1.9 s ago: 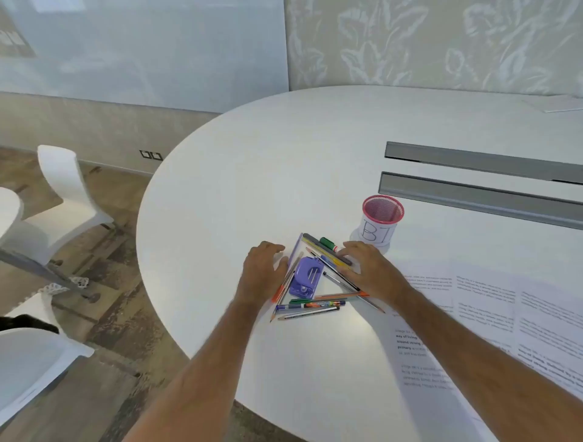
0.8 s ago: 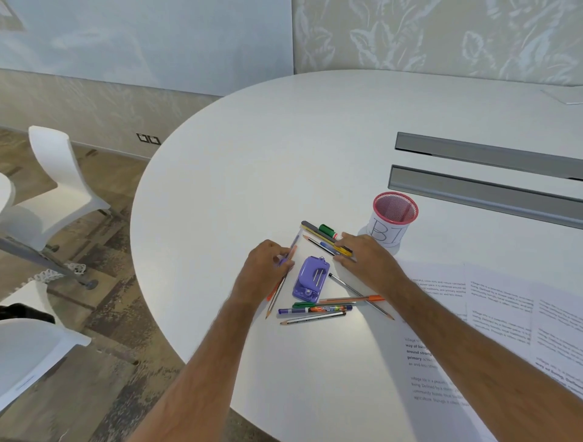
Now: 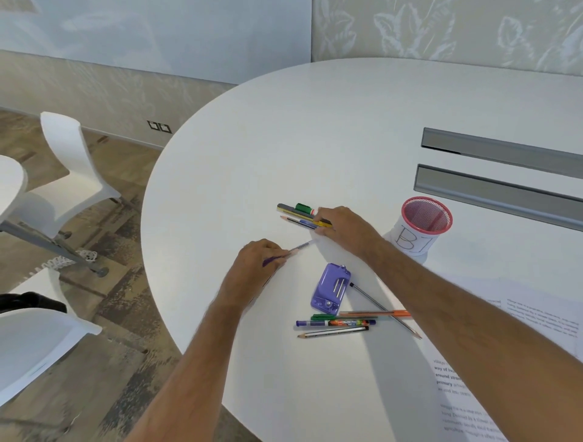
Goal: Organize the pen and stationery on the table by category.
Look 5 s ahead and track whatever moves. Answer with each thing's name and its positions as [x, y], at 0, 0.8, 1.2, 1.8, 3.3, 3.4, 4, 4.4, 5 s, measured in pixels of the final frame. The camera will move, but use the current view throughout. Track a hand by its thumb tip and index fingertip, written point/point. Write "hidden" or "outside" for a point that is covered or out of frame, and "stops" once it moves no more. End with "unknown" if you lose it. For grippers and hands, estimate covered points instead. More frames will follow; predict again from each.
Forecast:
bunch of green marker and yellow, grey and blue pens: [307, 217] [270, 243] [273, 241] [267, 225] [263, 223] stops
bunch of purple pen, orange-capped pen and pencil: [278, 258] [279, 258] [287, 252] [278, 235] [270, 238] stops
bunch of orange, green and multicolored pens and pencils: [341, 323] [341, 323] [341, 323] [341, 323] [304, 338] [294, 334] [239, 300] [269, 275] [283, 251]
left hand: [282, 259]/[288, 252] [296, 259]/[269, 240] [292, 256]/[278, 230] [282, 240]/[269, 216] [292, 344]/[296, 326] [281, 340]/[286, 323] [227, 311]/[229, 295] [257, 285]/[255, 276] [291, 258]/[269, 235]
right hand: [317, 229]/[317, 222] [286, 239]/[281, 239] [338, 236]/[331, 232] [367, 284]/[365, 280] [328, 348]/[320, 335] [320, 344]/[309, 330] [267, 305]/[250, 282] [294, 295]/[281, 271] [357, 289]/[353, 265]

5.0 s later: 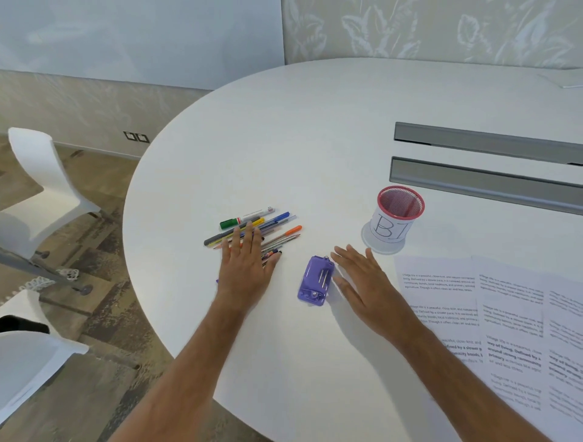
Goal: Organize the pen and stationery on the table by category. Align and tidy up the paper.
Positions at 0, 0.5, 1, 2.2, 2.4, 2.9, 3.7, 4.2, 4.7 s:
stack of printed paper sheets: [501, 337] [501, 337] [555, 368] [539, 367] [540, 368] [544, 372] [534, 371] [537, 369] [515, 356]
bunch of orange, green and multicolored pens and pencils: [268, 249] [267, 243] [253, 254] stops
left hand: [275, 254]/[253, 234] [287, 238]/[258, 221] [372, 251]/[339, 225] [474, 317]/[431, 281] [469, 310]/[439, 275] [468, 300]/[440, 282] [499, 312]/[457, 283] [498, 310]/[462, 293] [500, 305]/[494, 307]
right hand: [340, 277]/[334, 255] [368, 291]/[379, 261] [442, 310]/[454, 277] [563, 373]/[576, 341] [579, 373]/[576, 341] outside [564, 367]/[574, 354] [560, 362]/[570, 345] [536, 350]/[545, 331]

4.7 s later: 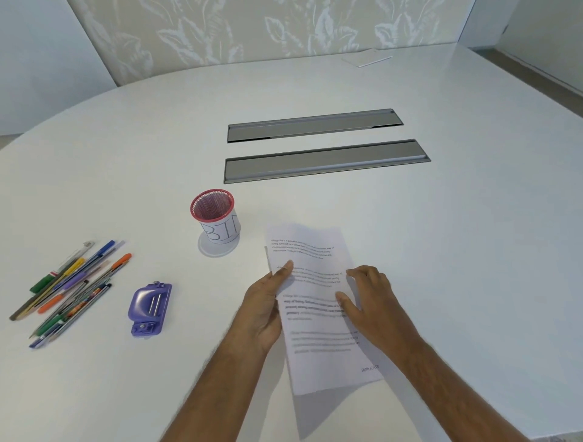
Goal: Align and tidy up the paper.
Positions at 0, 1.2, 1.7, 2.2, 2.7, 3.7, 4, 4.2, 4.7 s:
stack of printed paper sheets: [319, 305] [289, 210] [292, 222] [296, 223] [253, 191] [275, 217] [288, 226] [288, 218] [300, 236]
left hand: [297, 269]/[305, 269] [259, 209]/[258, 191] [272, 225]/[274, 210] [271, 229]/[271, 214] [242, 216]/[236, 201] [203, 229]/[203, 218] [221, 234]/[220, 223] [234, 233]/[227, 215] [249, 245]/[243, 236]
right hand: [340, 292]/[347, 273] [319, 198]/[320, 185] [312, 220]/[312, 213] [316, 228]/[316, 219] [322, 243]/[324, 230] [341, 233]/[345, 218] [352, 226]/[356, 222] [353, 223]/[358, 220] [344, 245]/[346, 237]

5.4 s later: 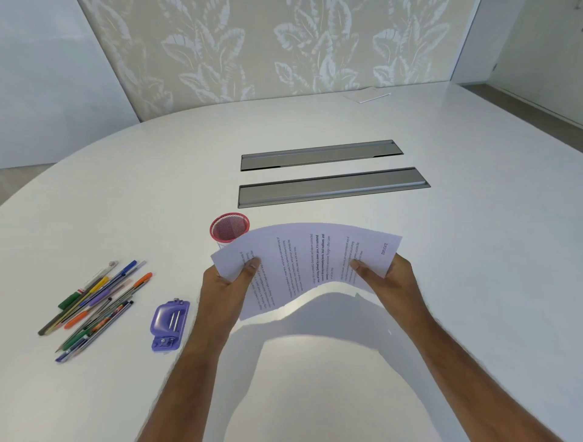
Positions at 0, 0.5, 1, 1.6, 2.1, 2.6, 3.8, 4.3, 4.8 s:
stack of printed paper sheets: [308, 260] [298, 238] [301, 225] [330, 234] [320, 235] [319, 243] [273, 199] [300, 222] [319, 238]
left hand: [252, 257]/[251, 252] [235, 246]/[227, 231] [243, 247]/[237, 231] [272, 272]/[269, 260] [290, 249]/[295, 231] [297, 253]/[298, 240] [268, 228]/[260, 205] [249, 236]/[238, 217] [264, 260]/[261, 247]
right hand: [354, 262]/[358, 254] [363, 252]/[368, 246] [347, 252]/[350, 227] [363, 234]/[369, 225] [351, 225]/[355, 212] [340, 243]/[342, 234] [344, 254]/[346, 240] [365, 237]/[367, 224] [384, 235]/[388, 222]

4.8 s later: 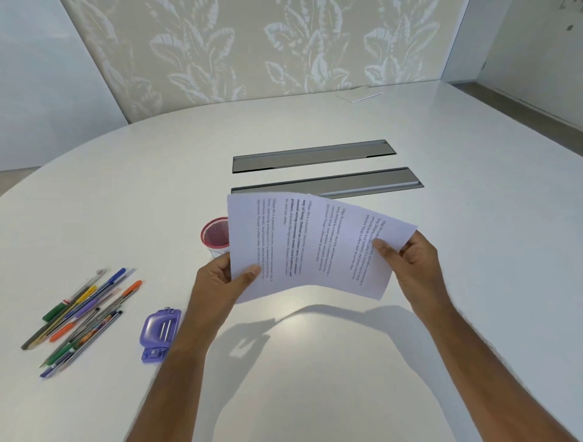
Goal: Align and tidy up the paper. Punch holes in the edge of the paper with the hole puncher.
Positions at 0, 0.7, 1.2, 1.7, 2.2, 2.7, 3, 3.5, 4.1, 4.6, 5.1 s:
purple hole puncher: [159, 335] [159, 335] [159, 335] [159, 335] [159, 335] [159, 335] [159, 335] [160, 330] [176, 337] [211, 340] [220, 342]
stack of printed paper sheets: [312, 243] [316, 252] [319, 258] [303, 258] [306, 251] [307, 276] [308, 295] [293, 326] [281, 336] [278, 337] [275, 339]
left hand: [256, 266]/[254, 253] [266, 270]/[264, 256] [269, 272]/[268, 259] [250, 263]/[249, 258] [256, 275]/[255, 261] [254, 314]/[252, 298] [249, 335]/[247, 319] [167, 320]/[168, 311] [162, 323]/[165, 311] [199, 327]/[200, 314] [211, 327]/[210, 315]
right hand: [379, 239]/[382, 225] [363, 259]/[364, 250] [360, 268]/[361, 258] [361, 263]/[365, 259] [351, 263]/[354, 243] [335, 272]/[341, 255] [330, 279]/[334, 264] [308, 302]/[310, 288] [294, 310]/[299, 293] [292, 309]/[295, 292] [291, 311]/[294, 294]

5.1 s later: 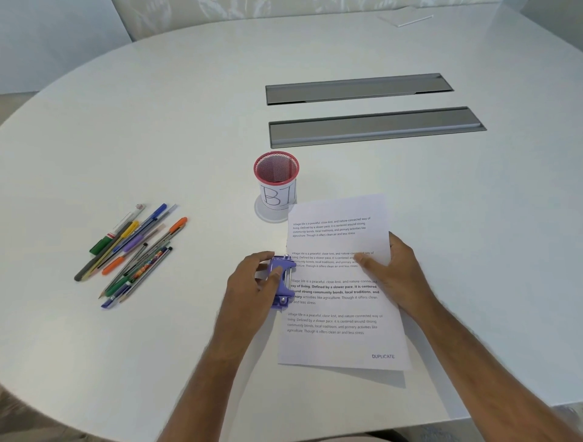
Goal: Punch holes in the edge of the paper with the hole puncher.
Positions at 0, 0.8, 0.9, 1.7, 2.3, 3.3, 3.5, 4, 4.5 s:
purple hole puncher: [281, 282] [287, 284] [288, 284] [288, 286] [289, 284] [288, 282] [287, 282] [287, 281] [260, 267]
stack of printed paper sheets: [340, 281] [341, 281] [341, 280] [341, 280] [341, 279] [341, 280] [341, 281] [342, 280] [360, 275]
left hand: [274, 267]/[272, 255] [289, 227]/[284, 239] [284, 228]/[281, 238] [268, 246]/[279, 240] [268, 245]/[278, 240] [279, 238]/[285, 242] [275, 241]/[283, 243] [277, 266]/[281, 259] [245, 252]/[250, 242]
right hand: [358, 254]/[361, 238] [359, 255]/[362, 239] [358, 255]/[362, 239] [358, 254]/[363, 236] [358, 254]/[362, 236] [358, 256]/[363, 238] [358, 256]/[364, 239] [359, 255]/[364, 237] [377, 249]/[381, 232]

